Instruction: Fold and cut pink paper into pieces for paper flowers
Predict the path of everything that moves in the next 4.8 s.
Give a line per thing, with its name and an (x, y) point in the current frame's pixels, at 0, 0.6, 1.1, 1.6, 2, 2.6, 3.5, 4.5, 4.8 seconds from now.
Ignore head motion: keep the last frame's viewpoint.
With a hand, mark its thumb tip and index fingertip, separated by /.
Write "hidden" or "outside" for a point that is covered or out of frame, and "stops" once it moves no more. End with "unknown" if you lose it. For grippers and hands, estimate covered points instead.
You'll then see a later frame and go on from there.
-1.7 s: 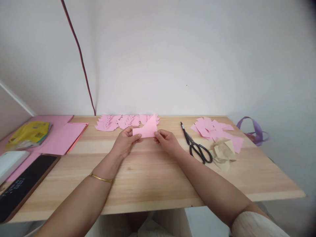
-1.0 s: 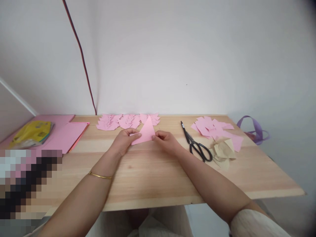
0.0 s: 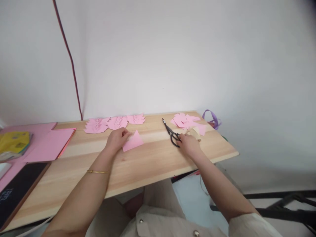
folded pink paper triangle: (134, 141) (134, 141) (134, 141) (134, 141) (134, 141) (138, 145) (134, 159) (133, 161) (132, 160)
black scissors: (172, 135) (172, 139) (156, 150) (161, 146) (171, 144) (168, 147) (148, 155) (145, 160) (146, 163)
left hand: (131, 134)/(129, 136) (160, 147)/(157, 149) (151, 158)/(151, 171) (163, 163)/(163, 168) (161, 166)/(158, 167) (134, 154)/(132, 152) (133, 160)/(138, 152) (129, 162)/(136, 160) (129, 162)/(135, 160)
right hand: (179, 140)/(180, 141) (176, 150)/(175, 146) (170, 154)/(165, 149) (162, 158)/(157, 161) (168, 151)/(167, 158) (172, 159)/(171, 157) (156, 161)/(151, 156) (153, 169)/(148, 163) (153, 171)/(148, 165)

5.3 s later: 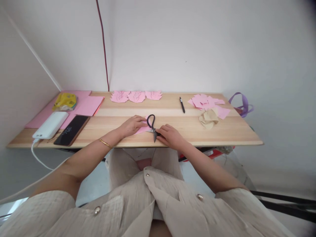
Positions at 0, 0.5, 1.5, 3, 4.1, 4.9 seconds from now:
folded pink paper triangle: (144, 127) (144, 126) (144, 129) (143, 126) (138, 129) (138, 129)
black scissors: (154, 129) (154, 130) (151, 132) (163, 129) (145, 131) (144, 132)
left hand: (143, 126)/(148, 126) (143, 125)/(146, 122) (144, 125)/(145, 127) (144, 129)/(137, 128) (136, 129)/(141, 131) (137, 132)/(138, 132)
right hand: (159, 138)/(156, 133) (158, 138)/(156, 133) (156, 140)/(153, 136) (166, 138)/(163, 132) (154, 137)/(150, 133) (153, 138)/(148, 134)

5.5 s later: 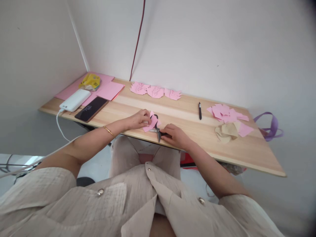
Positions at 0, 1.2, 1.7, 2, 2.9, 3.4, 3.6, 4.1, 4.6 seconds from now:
folded pink paper triangle: (152, 122) (150, 122) (153, 121) (151, 122) (155, 121) (154, 123) (153, 122) (152, 137) (159, 105)
black scissors: (157, 129) (160, 133) (179, 117) (187, 121) (187, 121) (187, 121) (187, 121) (182, 116) (189, 109)
pink paper offcut strip: hidden hidden hidden (156, 115) (215, 95) (220, 110) hidden hidden hidden
left hand: (149, 125)/(150, 126) (149, 125)/(151, 119) (150, 125)/(153, 120) (150, 123)/(153, 120) (150, 127)/(153, 122) (150, 130)/(152, 122) (149, 136)/(153, 122) (147, 140)/(152, 136) (160, 106)/(158, 107)
right hand: (162, 137)/(158, 132) (165, 142)/(161, 136) (169, 122)/(168, 119) (154, 123)/(153, 118) (207, 105)/(201, 101) (171, 122)/(171, 113) (154, 150)/(152, 129) (181, 123)/(176, 118) (185, 107)/(184, 105)

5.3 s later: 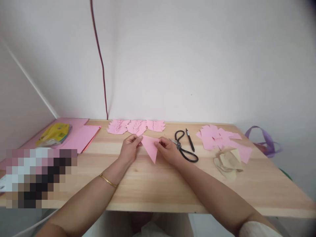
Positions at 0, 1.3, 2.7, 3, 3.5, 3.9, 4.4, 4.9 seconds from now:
folded pink paper triangle: (151, 147) (143, 142) (144, 140) (149, 143) (149, 146) stops
black scissors: (182, 147) (180, 141) (169, 139) (167, 142) stops
left hand: (143, 137)/(140, 143) (142, 137)/(141, 134) (142, 137)/(141, 134) (146, 141)/(146, 135) (152, 144)/(151, 138) (152, 145)/(152, 140) (143, 137)/(141, 139) (141, 136)/(140, 135)
right hand: (156, 143)/(159, 148) (184, 146)/(184, 147) (161, 142)/(164, 133) (156, 147)/(164, 136) stops

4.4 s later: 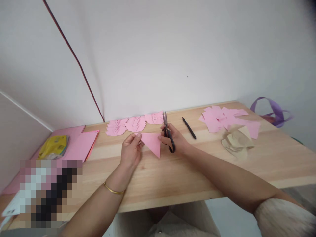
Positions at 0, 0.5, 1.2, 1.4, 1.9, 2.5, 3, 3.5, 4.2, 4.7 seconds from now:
folded pink paper triangle: (153, 142) (151, 142) (151, 141) (151, 141) (148, 147) (150, 150) (151, 150) (150, 150) (151, 154) (151, 154)
black scissors: (168, 134) (168, 134) (169, 135) (169, 135) (166, 140) (164, 148) stops
left hand: (142, 134)/(141, 137) (140, 134)/(139, 133) (131, 130)/(132, 127) (145, 137)/(145, 135) (143, 138)/(142, 137) (147, 141)/(147, 139) (147, 141)/(147, 140) (147, 141)/(147, 140) (151, 145)/(151, 143) (152, 145)/(150, 144)
right hand: (160, 139)/(162, 130) (159, 139)/(163, 130) (159, 138)/(164, 130) (158, 139)/(163, 130) (162, 143)/(160, 138) (161, 150)/(158, 148) (162, 150)/(160, 150) (161, 150)/(161, 150) (157, 153)/(159, 149) (157, 152)/(160, 150)

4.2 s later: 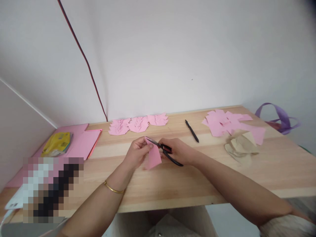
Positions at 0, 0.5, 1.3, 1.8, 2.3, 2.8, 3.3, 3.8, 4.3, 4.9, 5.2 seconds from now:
folded pink paper triangle: (154, 155) (154, 155) (153, 147) (157, 144) (162, 148) (153, 141) (149, 145) (148, 145) (147, 143) (142, 135) (136, 133)
black scissors: (165, 150) (164, 150) (170, 139) (173, 135) (172, 136) (172, 135) (171, 136) (171, 137) (173, 136) (167, 140) (167, 139)
left hand: (154, 146)/(153, 144) (154, 146)/(153, 145) (149, 140)/(149, 140) (150, 140)/(149, 138) (155, 147)/(154, 146) (149, 142)/(147, 143) (147, 141)/(144, 141) (146, 140)/(145, 141) (142, 135)/(142, 138) (153, 140)/(151, 139) (147, 137)/(144, 137)
right hand: (159, 155)/(161, 150) (159, 154)/(162, 152) (161, 148)/(164, 140) (164, 140)/(167, 133) (164, 142)/(166, 134) (165, 143)/(166, 134) (164, 146)/(164, 136) (164, 145)/(165, 137) (164, 143)/(166, 135) (156, 144)/(160, 137) (157, 144)/(160, 137)

